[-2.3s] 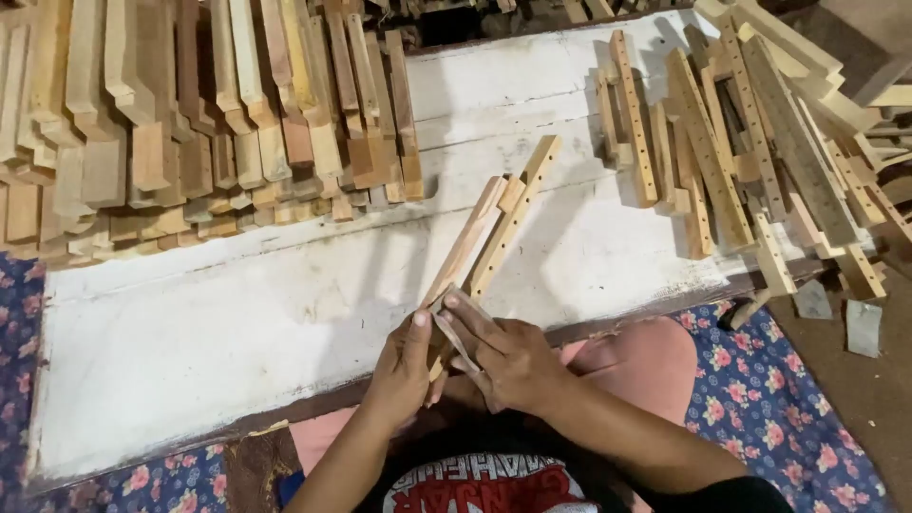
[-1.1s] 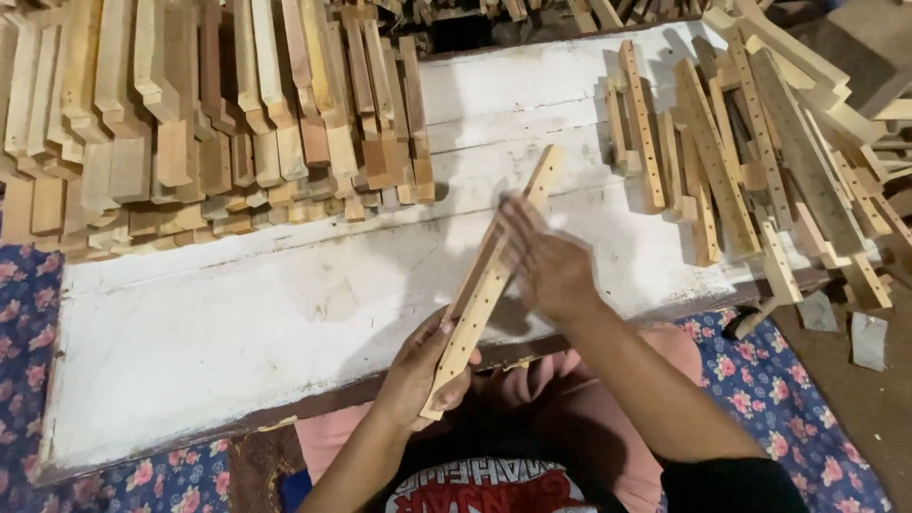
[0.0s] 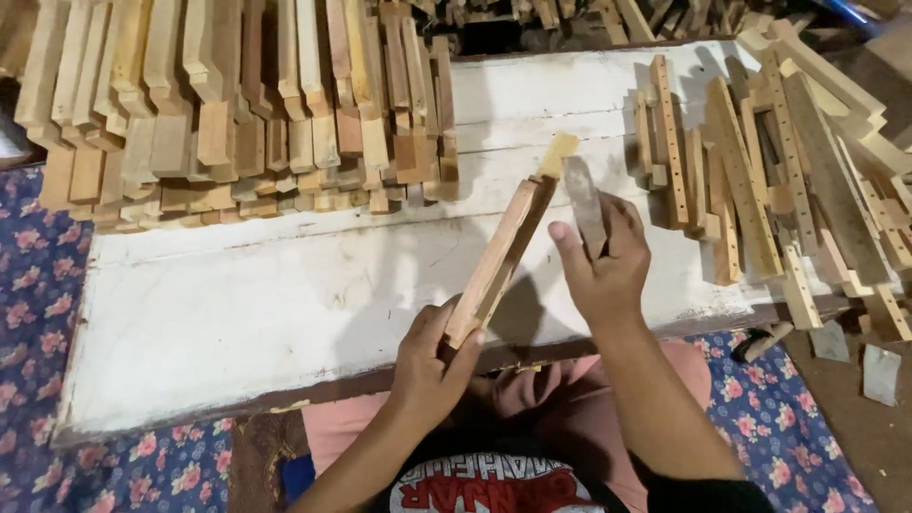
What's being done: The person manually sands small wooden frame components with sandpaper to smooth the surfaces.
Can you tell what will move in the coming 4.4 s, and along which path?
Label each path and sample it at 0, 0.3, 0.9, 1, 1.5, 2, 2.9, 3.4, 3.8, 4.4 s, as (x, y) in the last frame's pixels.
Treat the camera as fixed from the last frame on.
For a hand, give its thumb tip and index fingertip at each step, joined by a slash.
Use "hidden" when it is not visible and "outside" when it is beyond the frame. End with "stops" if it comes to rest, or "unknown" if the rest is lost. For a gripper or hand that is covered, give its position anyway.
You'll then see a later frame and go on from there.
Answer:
wooden frame piece with yellow drilled bar and pinkish rail: (509, 245) (491, 198) (291, 53) (293, 60) (291, 71) stops
wooden frame piece with orange-brown drilled bar and pale rail: (664, 144) (664, 144) (664, 144) (664, 144) (664, 144) (697, 113) (516, 205) (553, 230) (556, 238) (543, 266)
grey piece of sandpaper: (584, 204) (532, 220) outside outside outside (697, 130) (546, 316) (549, 312) (574, 264) (577, 212)
left hand: (477, 331)/(471, 291) (468, 320)/(465, 267) (314, 201)/(231, 159) (322, 202)/(249, 155) (339, 208)/(249, 146) (489, 269)/(458, 215) (502, 274)/(514, 271) (515, 323)/(516, 299) (512, 335)/(510, 300) (514, 346)/(513, 319)
right hand: (548, 224)/(578, 186) (473, 250)/(504, 247) (276, 8)/(329, 12) (280, 24)/(314, 21) (302, 21)/(329, 37) (699, 154)/(721, 134) (537, 336)/(540, 295) (554, 324)/(558, 294) (567, 275)/(571, 287) (582, 233)/(584, 212)

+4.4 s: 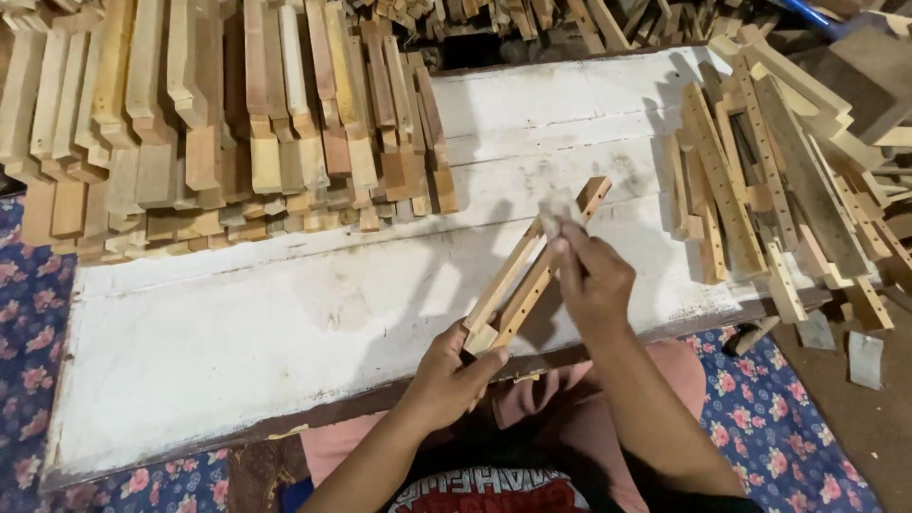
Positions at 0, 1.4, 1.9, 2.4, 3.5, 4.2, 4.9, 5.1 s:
wooden frame piece with orange-brown drilled bar and pale rail: (524, 276) (533, 275) (534, 276) (545, 277) (545, 280) (564, 292) (571, 295) (575, 292)
grey piece of sandpaper: (554, 222) (604, 179) (605, 175) (625, 165) (623, 177) (619, 179) (616, 204) (635, 195)
left hand: (500, 357)/(498, 330) (497, 359)/(498, 320) (497, 360)/(495, 319) (500, 366)/(502, 324) (505, 366)/(504, 327) (517, 368)/(513, 331) (526, 369)/(523, 344) (525, 370)/(524, 341)
right hand: (561, 242)/(561, 222) (600, 197)/(606, 197) (600, 196)/(605, 194) (618, 184)/(624, 184) (612, 200)/(618, 201) (614, 199)/(621, 189) (608, 227)/(622, 221) (628, 207)/(646, 208)

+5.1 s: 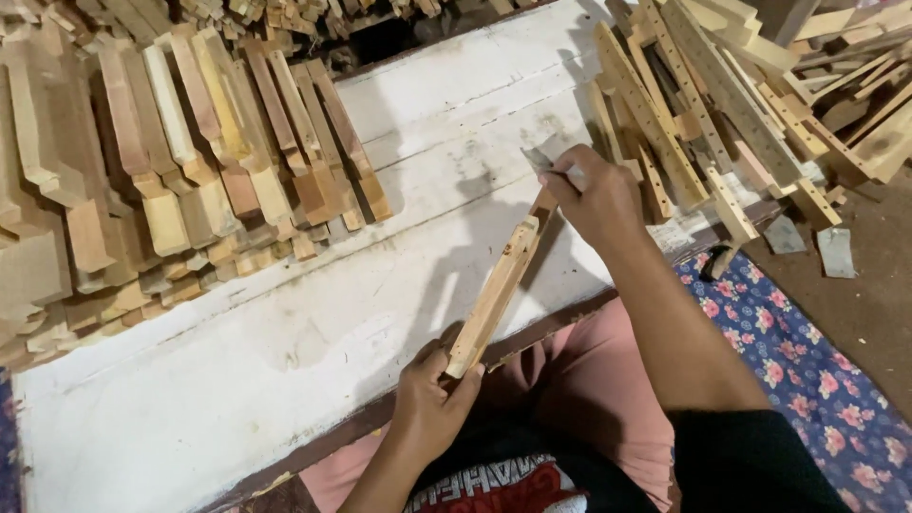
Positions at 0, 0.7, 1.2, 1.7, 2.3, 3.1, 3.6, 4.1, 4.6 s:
wooden frame piece with orange-brown drilled bar and pale rail: (503, 282) (489, 266) (488, 275) (489, 280) (491, 278) (489, 275) (471, 257) (505, 270) (501, 263)
grey piece of sandpaper: (549, 164) (470, 310) (466, 304) (489, 250) (455, 316) (501, 304) (531, 307) (493, 282) (479, 319)
left hand: (476, 370)/(471, 341) (467, 367)/(465, 332) (468, 372)/(463, 333) (470, 374)/(465, 354) (464, 374)/(466, 346) (468, 375)/(458, 329) (453, 356)/(438, 316) (463, 367)/(453, 321) (461, 366)/(453, 348)
right hand: (546, 178)/(564, 175) (477, 342)/(470, 322) (494, 320)/(483, 305) (520, 269)/(510, 261) (484, 346)/(468, 331) (501, 362)/(501, 294) (539, 303)/(540, 296) (517, 323)/(520, 310) (510, 326)/(495, 307)

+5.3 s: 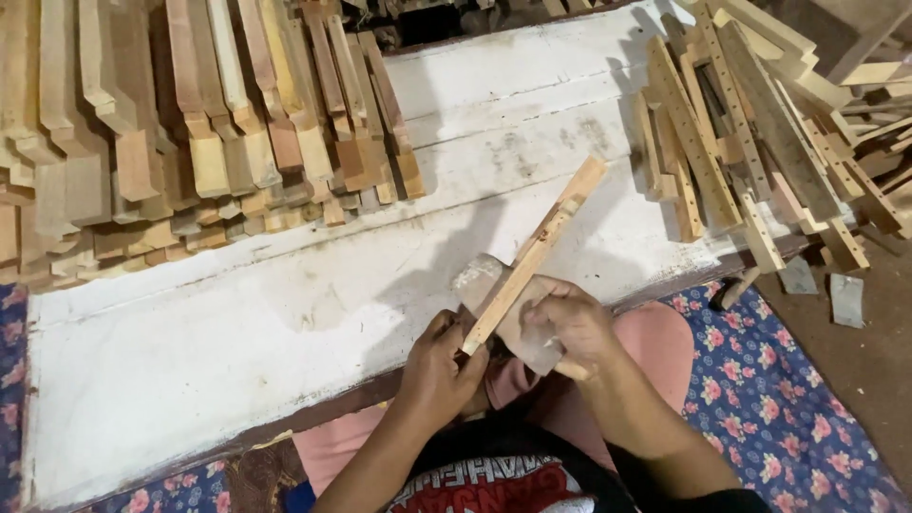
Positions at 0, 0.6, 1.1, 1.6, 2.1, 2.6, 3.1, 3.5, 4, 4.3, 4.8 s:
wooden frame piece with orange-brown drilled bar and pale rail: (532, 256) (529, 257) (528, 260) (534, 256) (532, 256) (530, 262) (526, 257) (513, 269) stops
grey piece of sandpaper: (510, 309) (515, 292) (528, 264) (511, 303) (521, 287) (525, 273) (644, 247) (519, 226) (517, 218) (520, 214) (512, 232)
left hand: (487, 343)/(474, 346) (492, 338)/(476, 345) (491, 344)/(477, 341) (485, 351)/(484, 331) (487, 349)/(482, 306) (486, 350)/(481, 307) (488, 340)/(479, 325) (487, 344)/(475, 329) stops
right hand: (529, 319)/(520, 305) (541, 301)/(532, 285) (559, 272)/(556, 264) (537, 306)/(524, 289) (550, 290)/(541, 285) (555, 277)/(545, 264) (644, 286)/(638, 255) (527, 254)/(505, 239) (525, 248)/(506, 227) (531, 234)/(511, 216) (524, 256)/(500, 243)

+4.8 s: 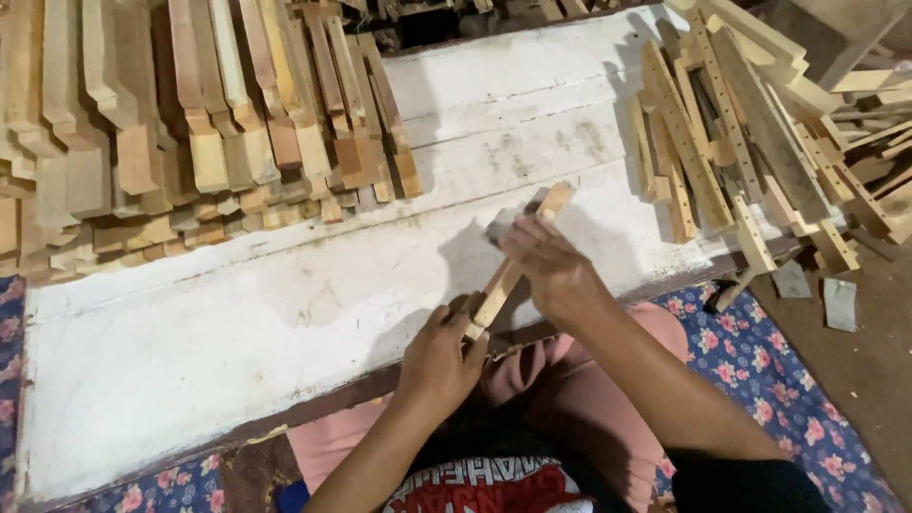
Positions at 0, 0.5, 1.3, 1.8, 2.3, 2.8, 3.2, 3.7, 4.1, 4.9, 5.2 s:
wooden frame piece with orange-brown drilled bar and pale rail: (513, 266) (511, 267) (515, 270) (512, 267) (516, 274) (518, 289) (415, 212) (401, 198) (494, 260) (490, 295) (475, 288)
grey piece of sandpaper: (513, 228) (493, 267) (567, 201) (553, 194) (558, 207) (566, 213) (556, 255) (534, 281) (507, 234) (533, 213) (511, 253)
left hand: (488, 336)/(471, 318) (446, 332)/(450, 283) (449, 333)/(459, 288) (433, 326)/(452, 291) (436, 334)/(458, 299) (420, 353)/(438, 312) (398, 277)/(356, 224) (429, 277)/(445, 269) (446, 295)/(482, 332) (456, 369)/(446, 342) (443, 367)/(436, 341)
right hand: (524, 251)/(500, 239) (518, 296)/(492, 279) (599, 237)/(564, 218) (544, 220)/(532, 200) (569, 228)/(543, 211) (609, 245)/(561, 215) (528, 275)/(536, 242) (542, 302)/(543, 260) (514, 263)/(493, 244) (527, 249)/(513, 230) (502, 294)/(489, 271)

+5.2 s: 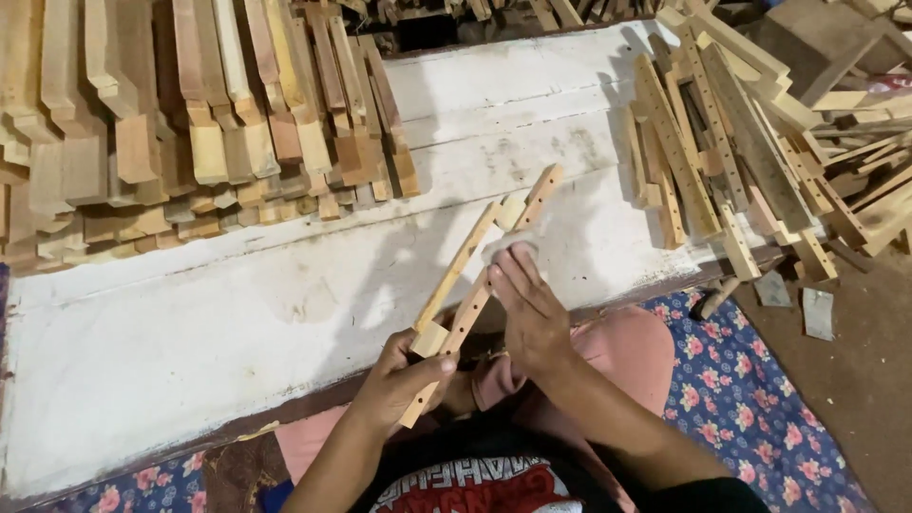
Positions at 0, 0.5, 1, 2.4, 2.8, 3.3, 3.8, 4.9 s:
wooden frame piece with orange-brown drilled bar and pale rail: (475, 288) (503, 296) (508, 302) (485, 295) (487, 287) (490, 291) (484, 282) (468, 270)
grey piece of sandpaper: (513, 252) (560, 196) (560, 204) (510, 246) (545, 189) (546, 190) (491, 233) (444, 275)
left hand: (442, 365)/(435, 340) (455, 384)/(458, 326) (456, 389)/(463, 334) (419, 384)/(432, 339) (433, 377)/(425, 333) (431, 384)/(423, 331) (441, 377)/(436, 328) (428, 371)/(428, 319)
right hand: (503, 293)/(491, 269) (569, 226)/(547, 213) (563, 241)/(546, 226) (529, 268)/(498, 242) (551, 209)/(538, 192) (573, 224)/(545, 191) (493, 272)/(481, 240) (466, 298)/(432, 271)

